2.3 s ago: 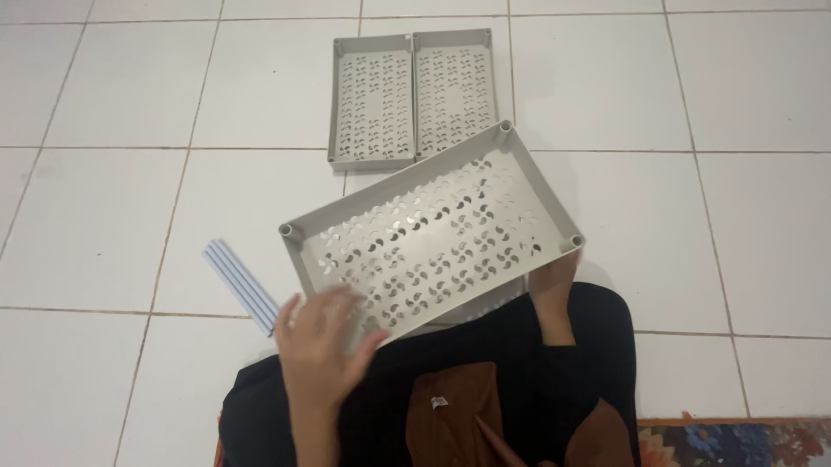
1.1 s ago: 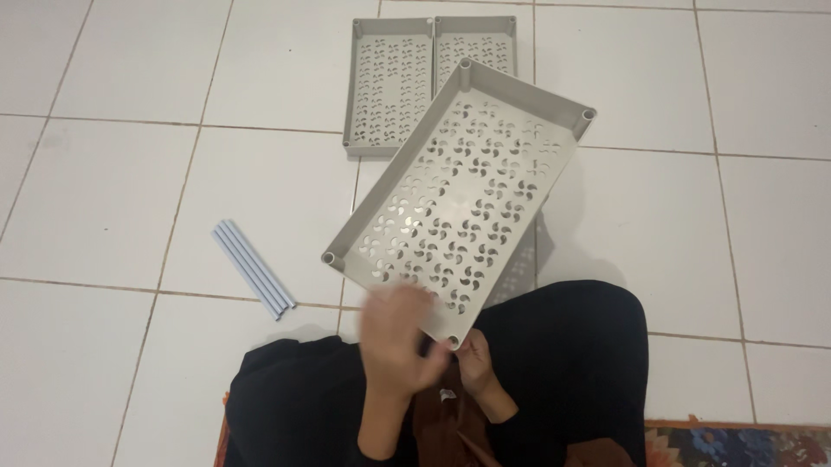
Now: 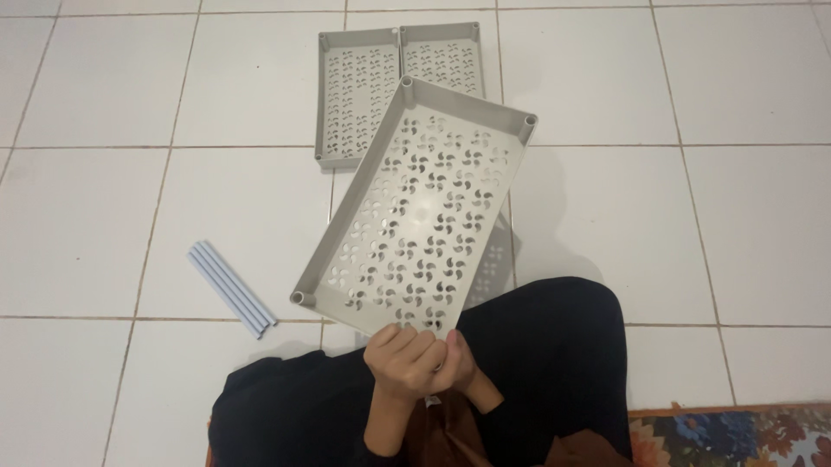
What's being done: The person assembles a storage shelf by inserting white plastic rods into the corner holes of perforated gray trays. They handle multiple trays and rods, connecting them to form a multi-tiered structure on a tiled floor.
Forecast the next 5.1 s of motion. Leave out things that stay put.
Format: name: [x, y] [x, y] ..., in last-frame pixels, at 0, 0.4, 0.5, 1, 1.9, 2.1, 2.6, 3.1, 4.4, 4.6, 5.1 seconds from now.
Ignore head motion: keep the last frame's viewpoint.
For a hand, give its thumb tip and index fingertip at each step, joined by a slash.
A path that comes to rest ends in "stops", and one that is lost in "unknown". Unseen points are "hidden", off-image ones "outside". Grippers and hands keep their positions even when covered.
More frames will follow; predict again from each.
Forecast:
gray perforated tray: [418, 210] [442, 200] [441, 199] [449, 211] [446, 213] [431, 200] [408, 212] [440, 234] [372, 214] [369, 214] [373, 219]
left hand: [453, 331]/[432, 362] [319, 332]/[302, 301] [315, 313]/[313, 283] [359, 319]/[369, 314] [350, 332]/[382, 315] [327, 299]/[346, 285] [433, 352]/[371, 332] [360, 343]/[330, 309] [422, 316]/[389, 291] [425, 314]/[413, 289] [431, 320]/[420, 295]
right hand: [422, 354]/[420, 341] [486, 312]/[465, 329] [501, 315]/[487, 310] [370, 335]/[382, 322] [378, 352]/[388, 335] [459, 336]/[451, 314] [454, 352]/[432, 332] [514, 276]/[513, 253] [441, 330]/[435, 307] [446, 330]/[428, 312] [449, 330]/[433, 318]

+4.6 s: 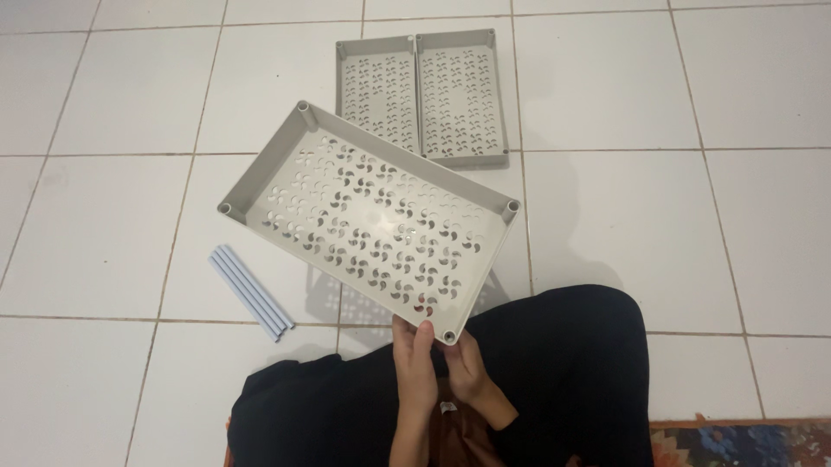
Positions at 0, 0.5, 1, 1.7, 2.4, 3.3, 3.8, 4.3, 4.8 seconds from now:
gray perforated tray: [371, 221] [376, 226] [371, 232] [368, 243] [371, 224] [360, 235] [482, 293] [407, 254] [366, 251]
bluish-white plastic rod: hidden hidden hidden hidden hidden hidden hidden [446, 417] [468, 359]
left hand: [427, 321]/[415, 296] [432, 327]/[422, 301] [464, 343]/[444, 343] [466, 345]/[442, 380] [425, 348]/[408, 353] [498, 283]/[465, 317] [559, 390]/[482, 401] [446, 337]/[390, 355] [326, 308]/[341, 334]
right hand: [448, 337]/[430, 318] [451, 337]/[436, 325] [445, 349]/[418, 337] [435, 340]/[421, 336] [477, 320]/[482, 313] [454, 291]/[472, 277] [474, 275]/[483, 257] [499, 290]/[526, 266] [412, 369]/[415, 357]

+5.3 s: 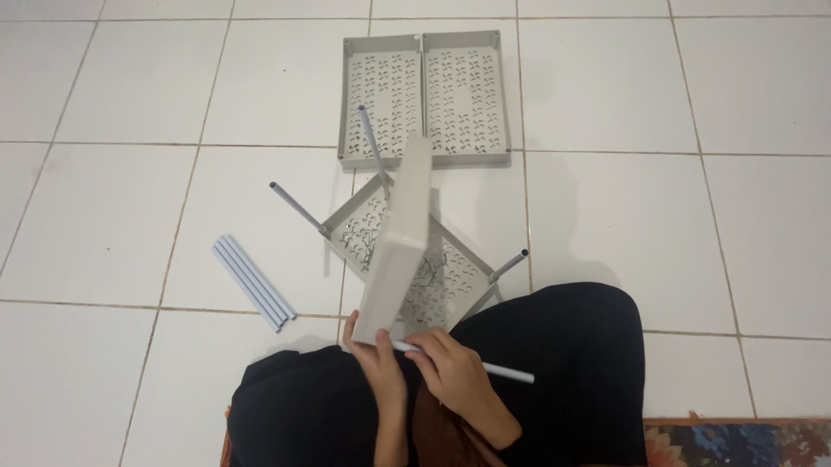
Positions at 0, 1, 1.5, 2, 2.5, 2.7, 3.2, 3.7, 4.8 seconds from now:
gray perforated tray: [400, 246] [439, 242] [440, 238] [424, 235] [420, 247] [416, 241] stops
bluish-white plastic rod: [461, 362] [434, 353] [439, 359] [450, 368] [445, 340] [386, 317] [360, 282] [279, 256] [271, 262]
left hand: [377, 330]/[355, 313] [404, 308]/[374, 284] [412, 315]/[383, 289] [400, 316]/[379, 295] [427, 343]/[413, 329] [398, 333]/[385, 321] [265, 291]/[256, 291] [249, 300]/[246, 289] [254, 287]/[260, 284]
right hand: [411, 353]/[412, 341] [413, 339]/[406, 332] [417, 334]/[404, 331] [427, 332]/[419, 351] [459, 333]/[465, 315] [433, 312]/[457, 289] [348, 314]/[347, 307] [299, 285]/[299, 267] [290, 289]/[289, 273]

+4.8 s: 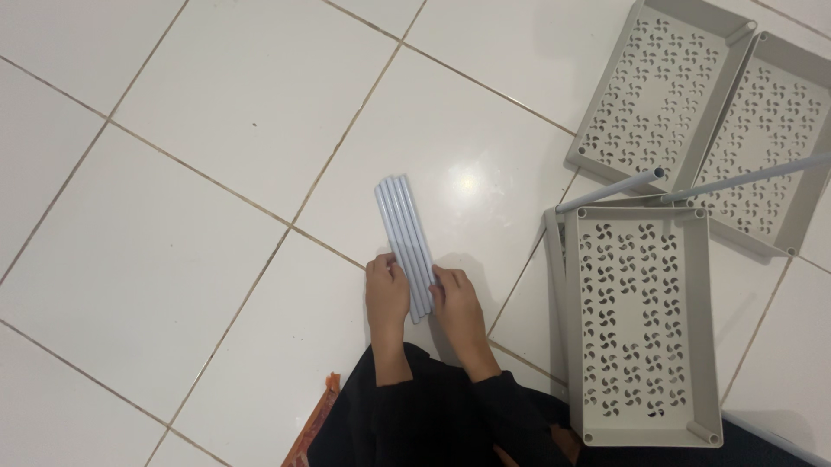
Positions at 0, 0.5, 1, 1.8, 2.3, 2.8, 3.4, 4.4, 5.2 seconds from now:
gray perforated tray: [641, 324] [641, 324] [642, 350] [623, 332] [720, 385] outside outside outside outside
gray perforated tray with black scribbles: [558, 285] [558, 285] [558, 285] [558, 285] [558, 285] [558, 285] [558, 285] [558, 285] [559, 303]
bluish-white plastic rod: [419, 241] [432, 262] stops
left hand: [391, 263]/[393, 257] [390, 267]/[373, 256] [526, 361]/[519, 335] [604, 439]/[612, 425] outside outside outside outside [740, 466]/[763, 462]
right hand: [432, 286]/[435, 265] [463, 311]/[468, 289] [607, 409]/[612, 390] [651, 457]/[646, 438] outside outside outside outside outside

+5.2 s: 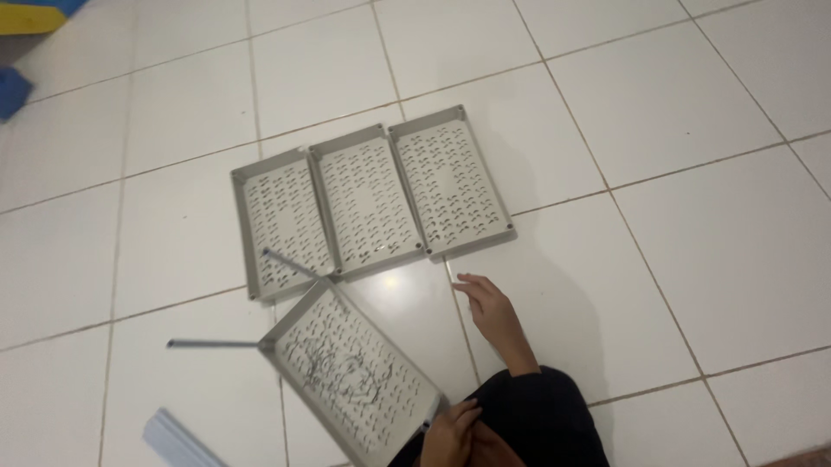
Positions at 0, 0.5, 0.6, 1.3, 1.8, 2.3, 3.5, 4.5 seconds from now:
gray perforated tray with black scribbles: [351, 374] [352, 357] [344, 354] [347, 371] [345, 375] [332, 379] [332, 379] [347, 378]
bluish-white plastic rod: hidden [427, 410] [415, 419] [431, 433] [466, 416] [330, 384] [210, 421] [203, 427]
left hand: [469, 413]/[480, 397] [407, 434]/[400, 418] [408, 436]/[401, 420] [411, 437]/[412, 434] [422, 438]/[411, 425] [327, 452]/[324, 441] [199, 449]/[192, 447] [185, 463]/outside
right hand: [471, 297]/[457, 286] [419, 420]/[406, 397] [398, 428]/[398, 409] [399, 422]/[416, 447] [427, 406]/[432, 428] [330, 436]/[324, 412] [228, 443]/[226, 422] [340, 439]/[332, 402]

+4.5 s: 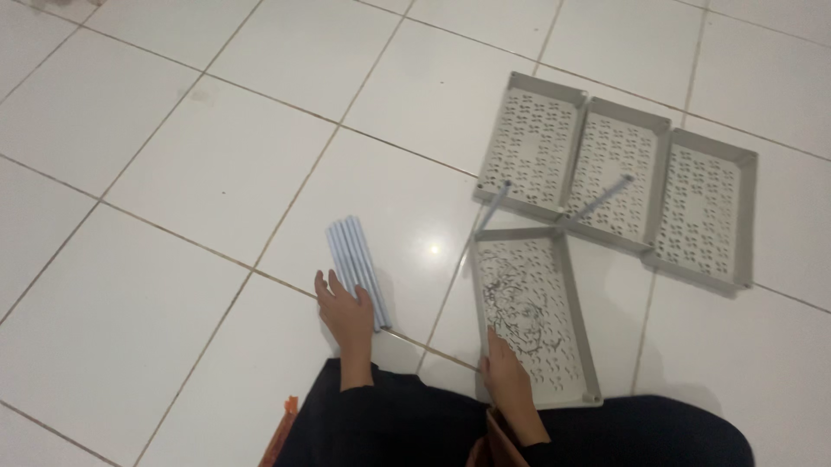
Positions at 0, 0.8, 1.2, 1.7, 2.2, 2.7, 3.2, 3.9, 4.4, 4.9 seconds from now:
gray perforated tray with black scribbles: [535, 315] [564, 320] [582, 324] stops
bluish-white plastic rod: [492, 208] [492, 208] [508, 382] [536, 396] [540, 391] [541, 400] [546, 391] [699, 374] [467, 300] [378, 257]
left hand: [359, 287]/[330, 272] [456, 350]/[467, 323] [488, 380]/[492, 356] [508, 386]/[512, 367] [513, 390]/[516, 367] [509, 387]/[517, 364] [512, 389]/[521, 365] [519, 391]/[521, 365] [389, 296]/[374, 282] [358, 273]/[332, 270]
right hand: [483, 357]/[491, 324] [528, 373]/[536, 340] [500, 383]/[501, 367] [516, 388]/[518, 376] [519, 389]/[517, 383] [516, 392]/[519, 379] [521, 387]/[524, 381] [593, 349]/[590, 345] [453, 339]/[459, 321] [392, 290]/[398, 278]

